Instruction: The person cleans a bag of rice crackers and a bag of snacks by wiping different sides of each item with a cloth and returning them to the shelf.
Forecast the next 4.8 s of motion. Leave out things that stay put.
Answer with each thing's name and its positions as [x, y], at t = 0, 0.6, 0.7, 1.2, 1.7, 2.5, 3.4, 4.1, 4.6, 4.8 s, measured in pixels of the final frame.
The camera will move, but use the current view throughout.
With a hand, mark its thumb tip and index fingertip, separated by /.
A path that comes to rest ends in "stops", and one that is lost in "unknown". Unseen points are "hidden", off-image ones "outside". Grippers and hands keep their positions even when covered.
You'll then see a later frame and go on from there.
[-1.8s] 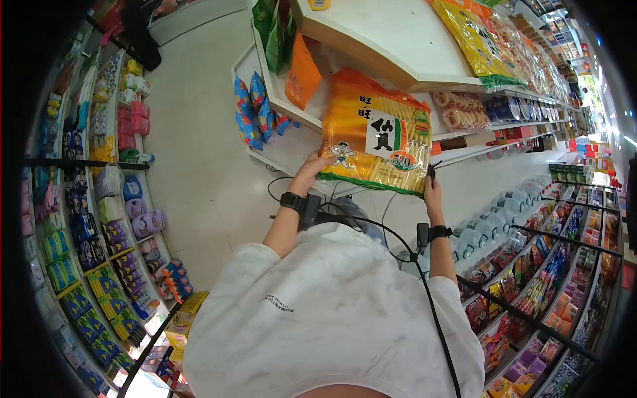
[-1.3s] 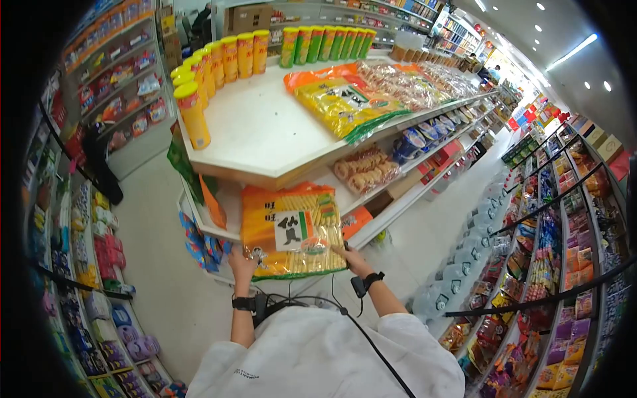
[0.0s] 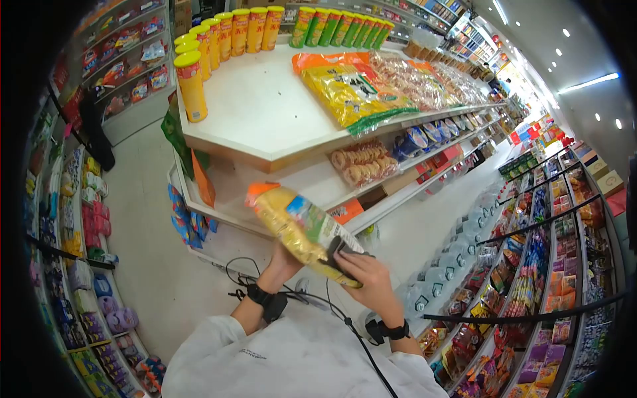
yellow-orange bag of rice crackers: [304, 232] [277, 208] [278, 208] [278, 211] [272, 213] [274, 216] [285, 213] [272, 213] [265, 209] [264, 207]
dark cleaning cloth: [343, 258] [301, 236] [296, 245] [314, 205] [316, 194] [302, 174] [322, 192] [328, 239] [228, 219] [224, 220]
left hand: [284, 220]/[306, 217] [257, 231]/[276, 224] [245, 234]/[267, 228] [251, 229]/[267, 235] [245, 232]/[262, 239] [233, 239]/[240, 241] [246, 232]/[247, 234] [229, 235]/[235, 238] [219, 231]/[221, 232] [218, 231]/[219, 231]
right hand: [344, 282]/[339, 257] [303, 257]/[292, 239] [298, 263]/[289, 246] [304, 219]/[304, 206] [314, 207]/[311, 192] [294, 182]/[294, 168] [332, 209]/[323, 194] [338, 243]/[332, 228] [236, 234]/[224, 223] [237, 235]/[222, 226]

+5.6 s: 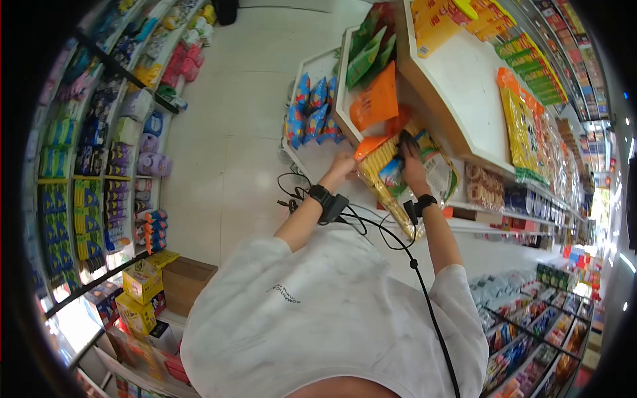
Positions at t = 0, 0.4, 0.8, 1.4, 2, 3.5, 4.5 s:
yellow-orange bag of rice crackers: [406, 174] [430, 173] [440, 180] [444, 174] [388, 162] [448, 202] [497, 245]
dark cleaning cloth: [408, 145] [405, 118] [395, 129] [376, 151] [359, 156] [441, 208] [465, 234]
left hand: [356, 166]/[359, 163] [357, 163]/[360, 163] [359, 165]/[359, 161] [355, 151]/[359, 160] [336, 143]/[349, 151] [380, 174]/[376, 176] [463, 215]/[451, 196]
right hand: [407, 162]/[404, 141] [406, 122]/[410, 110] [421, 140]/[422, 132] [370, 168]/[366, 152] [353, 164]/[352, 146] [438, 207]/[432, 205] [462, 245]/[476, 227]

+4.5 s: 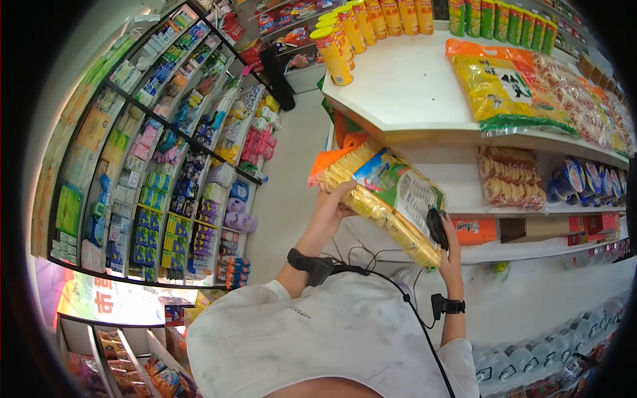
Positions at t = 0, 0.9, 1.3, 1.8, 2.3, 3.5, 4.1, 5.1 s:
yellow-orange bag of rice crackers: [383, 199] [413, 206] [378, 246] [391, 206] [411, 169] [420, 167] stops
dark cleaning cloth: [437, 228] [412, 284] [400, 305] [417, 268] [430, 217] [420, 292] [422, 336] [373, 281]
left hand: [350, 183]/[352, 174] [370, 206]/[378, 209] [296, 209]/[305, 213] [258, 205]/[268, 208] [263, 196]/[275, 198] [252, 223]/[261, 227] [287, 223]/[292, 229] [277, 257]/[286, 252]
right hand: [442, 244]/[446, 214] [425, 272]/[438, 259] [406, 281]/[420, 277] [434, 248]/[431, 238] [441, 205]/[433, 203] [429, 282]/[428, 279] [433, 335]/[432, 332] [374, 278]/[381, 271]

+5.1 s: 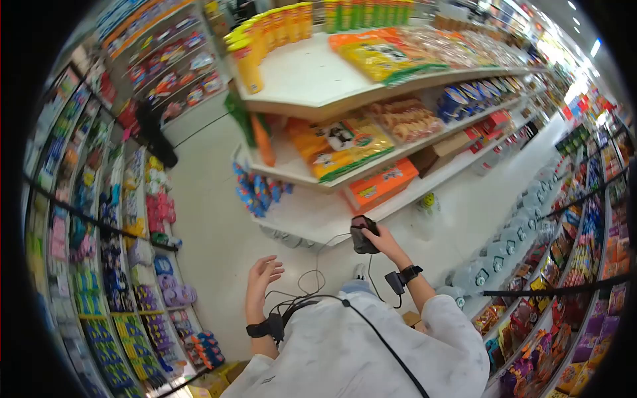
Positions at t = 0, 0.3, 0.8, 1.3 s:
dark cleaning cloth: [363, 235] [237, 294] [183, 275] [164, 205]
left hand: [272, 262]/[275, 257] [232, 294]/[224, 277] [184, 276]/[183, 273] [162, 213]/[160, 218]
right hand: [364, 230]/[363, 225] [237, 294]/[237, 288] [182, 268]/[181, 265] [162, 198]/[164, 198]

